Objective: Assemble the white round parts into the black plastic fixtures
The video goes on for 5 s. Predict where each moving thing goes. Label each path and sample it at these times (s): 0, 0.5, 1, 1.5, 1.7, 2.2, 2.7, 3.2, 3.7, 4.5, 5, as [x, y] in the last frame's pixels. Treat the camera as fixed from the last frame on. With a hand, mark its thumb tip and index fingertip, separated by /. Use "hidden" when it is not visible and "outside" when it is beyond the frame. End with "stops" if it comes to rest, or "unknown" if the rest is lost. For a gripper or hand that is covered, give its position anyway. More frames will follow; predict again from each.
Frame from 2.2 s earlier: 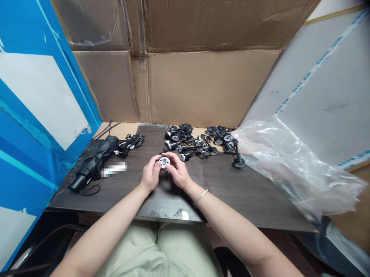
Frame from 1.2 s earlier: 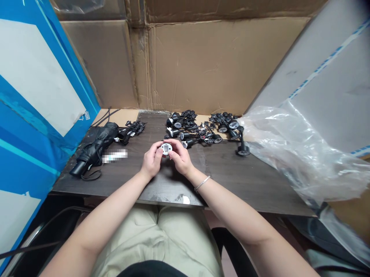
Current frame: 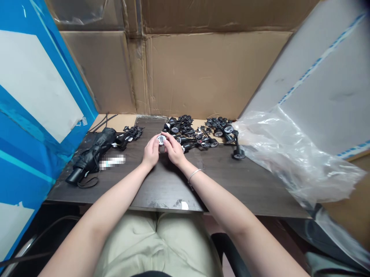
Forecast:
black fixture with white round insert: [162, 140] [160, 132] [159, 136] [160, 134] [160, 133] [163, 127] [221, 113] [229, 127] [233, 126] stops
black fixture with white round insert: [184, 148] [184, 148] [184, 148] [184, 148] [184, 148] [184, 148] [184, 148] [184, 148] [180, 147] [188, 128] [166, 140]
right hand: [165, 140]/[161, 133] [163, 134]/[161, 127] [163, 138]/[160, 130] [161, 139]/[161, 130] [161, 138]/[161, 130] [166, 133]/[165, 124] [223, 115]/[222, 110] [225, 129]/[226, 122] [190, 148]/[184, 141] [185, 136]/[181, 122] [166, 146]/[162, 128]

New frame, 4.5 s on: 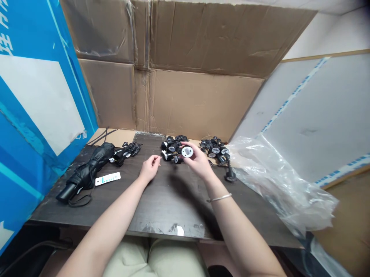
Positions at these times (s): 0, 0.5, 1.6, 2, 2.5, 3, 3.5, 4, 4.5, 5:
black fixture with white round insert: [187, 152] [168, 162] [171, 158] [172, 157] [173, 158] [172, 159] [171, 160] [172, 161] [172, 161] [172, 158]
left hand: [160, 158]/[161, 159] [162, 160]/[164, 155] [163, 160]/[163, 151] [165, 163]/[166, 152] [165, 163]/[166, 153] [165, 162]/[166, 154] stops
right hand: [183, 157]/[180, 144] [165, 166]/[163, 148] [168, 161]/[171, 156] [168, 161]/[171, 156] [168, 160]/[174, 154] [168, 159]/[167, 153] [169, 157]/[166, 151] stops

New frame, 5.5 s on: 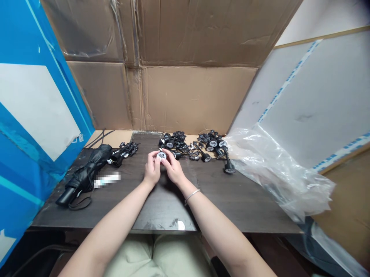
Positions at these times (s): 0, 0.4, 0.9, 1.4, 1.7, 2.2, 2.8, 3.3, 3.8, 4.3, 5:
left hand: [158, 157]/[159, 152] [158, 157]/[158, 154] [161, 160]/[162, 155] [161, 159]/[162, 154] [161, 159]/[162, 154] [160, 158]/[160, 156] [160, 157]/[159, 155] [161, 158]/[163, 158] [163, 159]/[164, 159] [163, 159]/[164, 159] [159, 156]/[161, 156]

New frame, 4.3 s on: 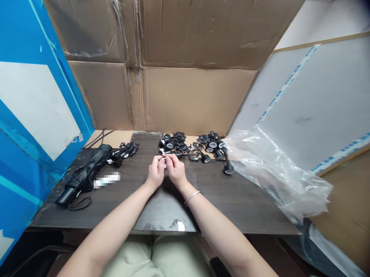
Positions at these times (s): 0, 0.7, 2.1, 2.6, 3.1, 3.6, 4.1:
black fixture with white round insert: [165, 162] [163, 159] [163, 162] [161, 160] [165, 158] [209, 133] [205, 148]
right hand: [167, 159]/[163, 157] [162, 160]/[161, 154] [160, 167]/[158, 155] [160, 165]/[159, 151] [163, 160]/[162, 152] [206, 131]/[206, 130] [204, 149]/[202, 145]

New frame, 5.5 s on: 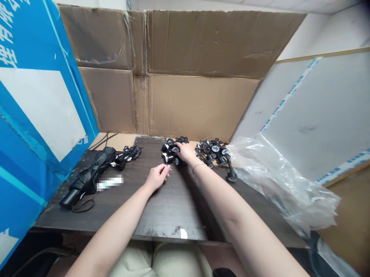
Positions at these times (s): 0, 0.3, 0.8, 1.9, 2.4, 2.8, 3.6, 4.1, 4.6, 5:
black fixture with white round insert: [176, 149] [182, 136] [169, 159] [167, 158] [166, 160] [166, 164] stops
left hand: [169, 166]/[171, 172] [169, 166]/[170, 171] [165, 164]/[158, 152] [165, 165]/[162, 153] [165, 164]/[162, 153] [161, 161]/[161, 156] [162, 161]/[163, 156] stops
right hand: [177, 151]/[175, 144] [179, 140]/[183, 132] [165, 164]/[166, 153] [166, 165]/[166, 152] [170, 162]/[166, 156] [167, 163]/[163, 160] [167, 162]/[166, 155] [170, 162]/[165, 157] [167, 164]/[164, 156] [166, 165]/[163, 157]

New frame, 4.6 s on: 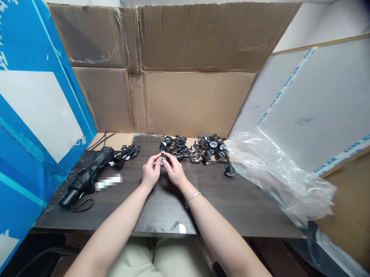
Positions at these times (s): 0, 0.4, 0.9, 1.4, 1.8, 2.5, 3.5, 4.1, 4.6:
right hand: [164, 161]/[161, 153] [163, 163]/[160, 154] [164, 162]/[162, 156] [166, 159]/[164, 151] [165, 160]/[162, 156] [164, 161]/[162, 159] [166, 160]/[165, 160] [166, 160]/[164, 159] [162, 161]/[162, 156]

